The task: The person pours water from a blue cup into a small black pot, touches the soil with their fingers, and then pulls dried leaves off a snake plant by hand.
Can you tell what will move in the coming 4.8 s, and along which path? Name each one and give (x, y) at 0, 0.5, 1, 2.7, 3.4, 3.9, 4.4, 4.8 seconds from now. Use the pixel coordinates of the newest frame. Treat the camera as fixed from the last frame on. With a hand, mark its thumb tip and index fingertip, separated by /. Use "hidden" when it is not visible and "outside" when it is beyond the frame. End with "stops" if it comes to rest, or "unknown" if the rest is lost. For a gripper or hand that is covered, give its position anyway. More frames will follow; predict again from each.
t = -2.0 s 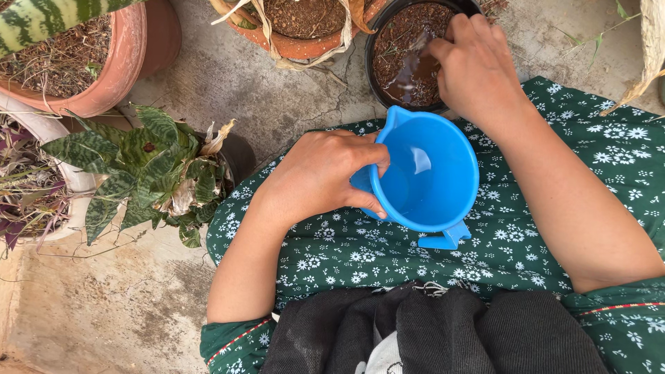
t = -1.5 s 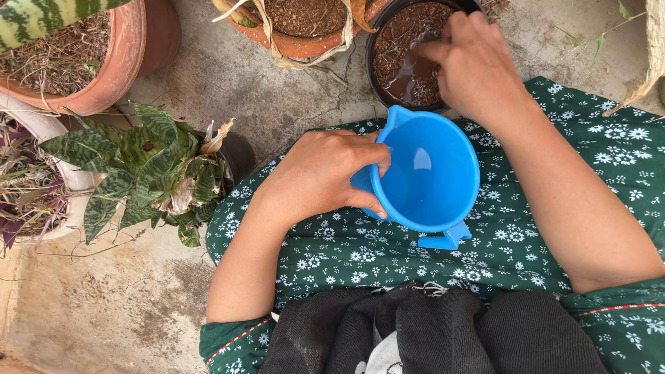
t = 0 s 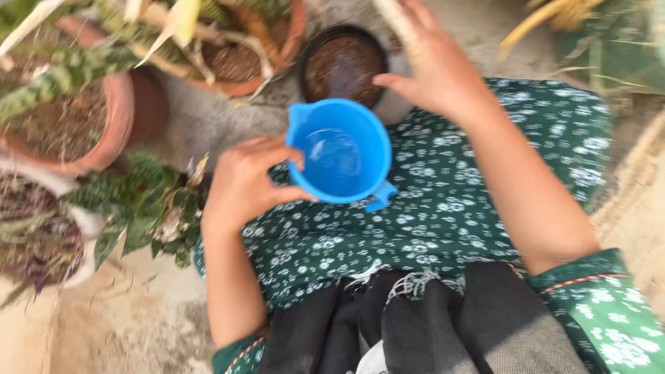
blue plastic cup: (339, 152) (592, 5) outside hidden hidden hidden hidden hidden
left hand: (316, 199)/(296, 165) (513, 123)/(477, 57) outside unknown

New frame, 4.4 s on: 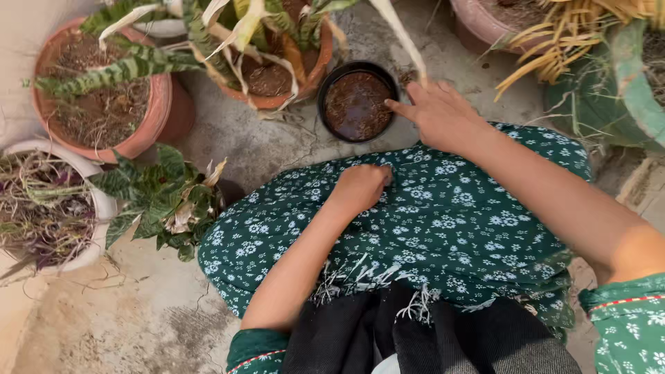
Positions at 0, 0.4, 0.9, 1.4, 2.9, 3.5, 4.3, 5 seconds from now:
left hand: (381, 181)/(386, 180) (405, 193)/(409, 191) (414, 188)/(419, 183) (414, 191)/(417, 184) (412, 191)/(417, 181) (335, 124)/(335, 116) (340, 115)/(333, 101) (335, 104)/(334, 97)
right hand: (422, 115)/(386, 98) (454, 110)/(409, 101) (418, 87)/(447, 61) (413, 72)/(418, 62) (411, 73)/(421, 72) (412, 68)/(416, 68) (369, 98)/(368, 96) (402, 77)/(402, 70)

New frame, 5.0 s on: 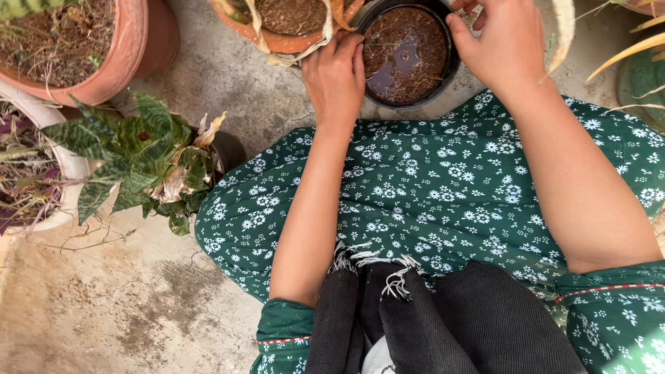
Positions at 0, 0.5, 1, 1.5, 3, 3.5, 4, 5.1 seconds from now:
thin seedling sprig: (380, 46) (380, 46) (380, 46) (372, 32) (388, 26) (390, 21) (369, 27) (362, 45)
right hand: (459, 24)/(463, 14) (450, 26)/(456, 19) (444, 31)/(446, 24) (446, 26)/(449, 20) (442, 26)/(445, 23) (425, 32)/(427, 29) (458, 32)/(454, 23) (381, 56)/(377, 48)

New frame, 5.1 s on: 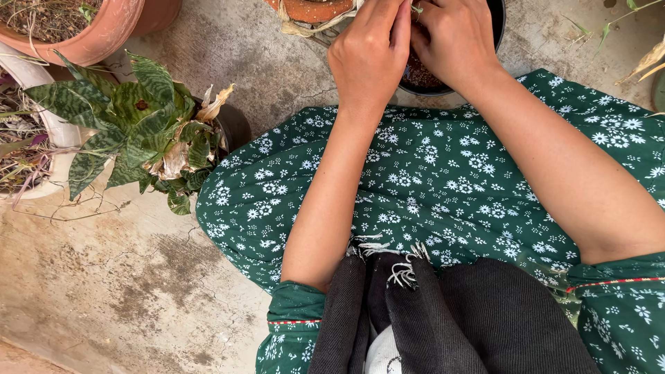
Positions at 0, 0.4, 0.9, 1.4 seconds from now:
thin seedling sprig: (417, 9) (415, 7) (419, 9) (432, 24)
left hand: (406, 4)/outside (404, 3)/outside (407, 8)/outside (427, 23)/(423, 15)

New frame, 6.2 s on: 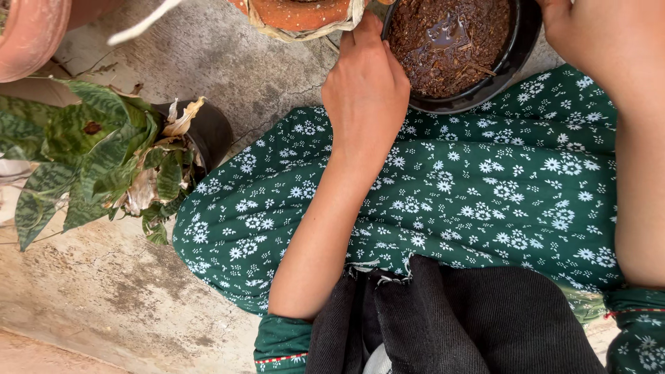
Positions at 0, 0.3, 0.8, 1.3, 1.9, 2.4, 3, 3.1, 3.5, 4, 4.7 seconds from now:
small black pot of soil: (459, 44) (461, 50) (473, 57) (470, 58) (470, 59) (462, 54) (466, 28) (468, 22) (466, 11) (476, 4) (477, 2)
left hand: (381, 47)/(373, 20) (383, 56)/(375, 31) (394, 70)/(380, 25) (392, 80)/(384, 23) (389, 82)/(383, 22) (386, 57)/(377, 18) (387, 38)/(379, 3) (388, 37)/(378, 5) (385, 34)/(373, 33) (400, 55)/(379, 44) (398, 43)/(389, 42)
right hand: outside/(562, 2) (548, 6)/(557, 14) (551, 39)/(572, 44) (536, 53)/(564, 47) (536, 55)/(562, 49) (543, 26)/(559, 31) outside outside outside outside outside

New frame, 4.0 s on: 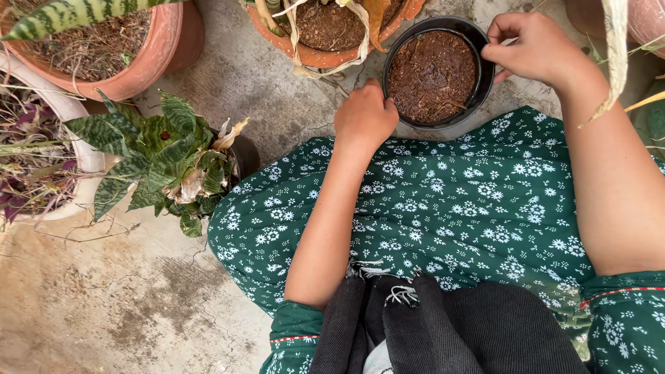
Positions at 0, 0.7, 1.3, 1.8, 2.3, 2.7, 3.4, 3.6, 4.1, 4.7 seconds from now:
small black pot of soil: (437, 73) (438, 72) (449, 45) (450, 49) (329, 86) stops
dried snake plant leaf: (338, 69) (338, 69) (338, 69) (338, 69) (336, 25) outside outside outside outside outside
left hand: (389, 100)/(373, 94) (387, 92)/(380, 93) (396, 84)/(392, 65) (392, 129)/(384, 109) (202, 74)/(184, 64) (189, 82)/(170, 66) (211, 81)/(190, 66) (218, 81)/(198, 64) (224, 82)/(200, 59) (228, 80)/(211, 58)
right hand: (486, 51)/(491, 51) (488, 49)/(492, 51) (514, 19)/(514, 26) (500, 34)/(520, 20) (340, 33)/(330, 16) (325, 4)/outside (321, 10)/(330, 6) (315, 1)/outside (297, 3)/outside (309, 6)/outside

